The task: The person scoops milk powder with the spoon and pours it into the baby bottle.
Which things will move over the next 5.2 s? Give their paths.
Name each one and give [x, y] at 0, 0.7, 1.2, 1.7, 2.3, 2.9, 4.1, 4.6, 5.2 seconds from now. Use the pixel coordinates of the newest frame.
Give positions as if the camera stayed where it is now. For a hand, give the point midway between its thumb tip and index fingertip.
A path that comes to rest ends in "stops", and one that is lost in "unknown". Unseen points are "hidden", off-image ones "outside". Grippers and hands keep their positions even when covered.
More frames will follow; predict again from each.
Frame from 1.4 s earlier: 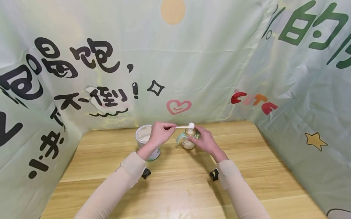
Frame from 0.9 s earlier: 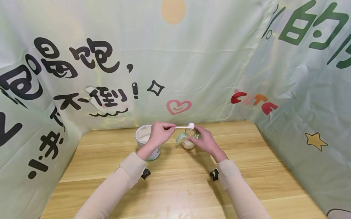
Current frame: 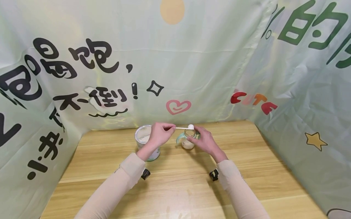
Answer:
white plastic measuring spoon: [184, 128] [183, 131] [183, 130] [179, 125] [170, 121] [158, 121] [139, 130] [139, 133] [142, 134]
left hand: [179, 128] [178, 131] [178, 130] [172, 121] [161, 118] [148, 120] [129, 128] [130, 130] [139, 132]
right hand: [193, 133] [193, 133] [193, 133] [192, 132] [187, 128] [180, 127] [160, 133] [157, 135] [156, 135]

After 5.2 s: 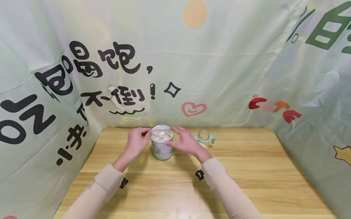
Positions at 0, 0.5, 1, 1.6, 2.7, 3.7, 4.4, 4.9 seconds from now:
white plastic measuring spoon: [157, 133] [163, 136] [164, 137] [163, 137] [159, 132] [157, 128] [167, 126] [173, 125]
left hand: [154, 131] [161, 136] [164, 137] [163, 138] [155, 126] [148, 124] [158, 122] [164, 120]

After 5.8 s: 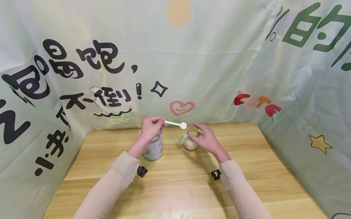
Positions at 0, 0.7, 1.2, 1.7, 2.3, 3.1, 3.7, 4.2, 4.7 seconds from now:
white plastic measuring spoon: [175, 124] [184, 126] [186, 127] [187, 128] [188, 129] [188, 129] [186, 129] [180, 127] [171, 125]
left hand: [168, 120] [177, 122] [180, 124] [183, 126] [183, 129] [183, 131] [182, 128] [173, 123] [163, 120]

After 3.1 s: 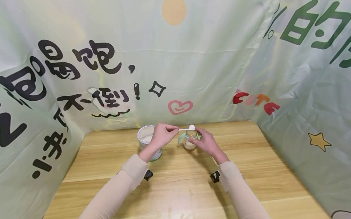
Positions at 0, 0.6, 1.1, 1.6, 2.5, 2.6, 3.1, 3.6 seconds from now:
white plastic measuring spoon: [186, 129] [185, 128] [179, 126] [170, 125] [152, 123] [150, 124] [144, 128] [145, 135]
left hand: [182, 131] [180, 127] [171, 122] [162, 120] [143, 121] [141, 121] [135, 124] [138, 127]

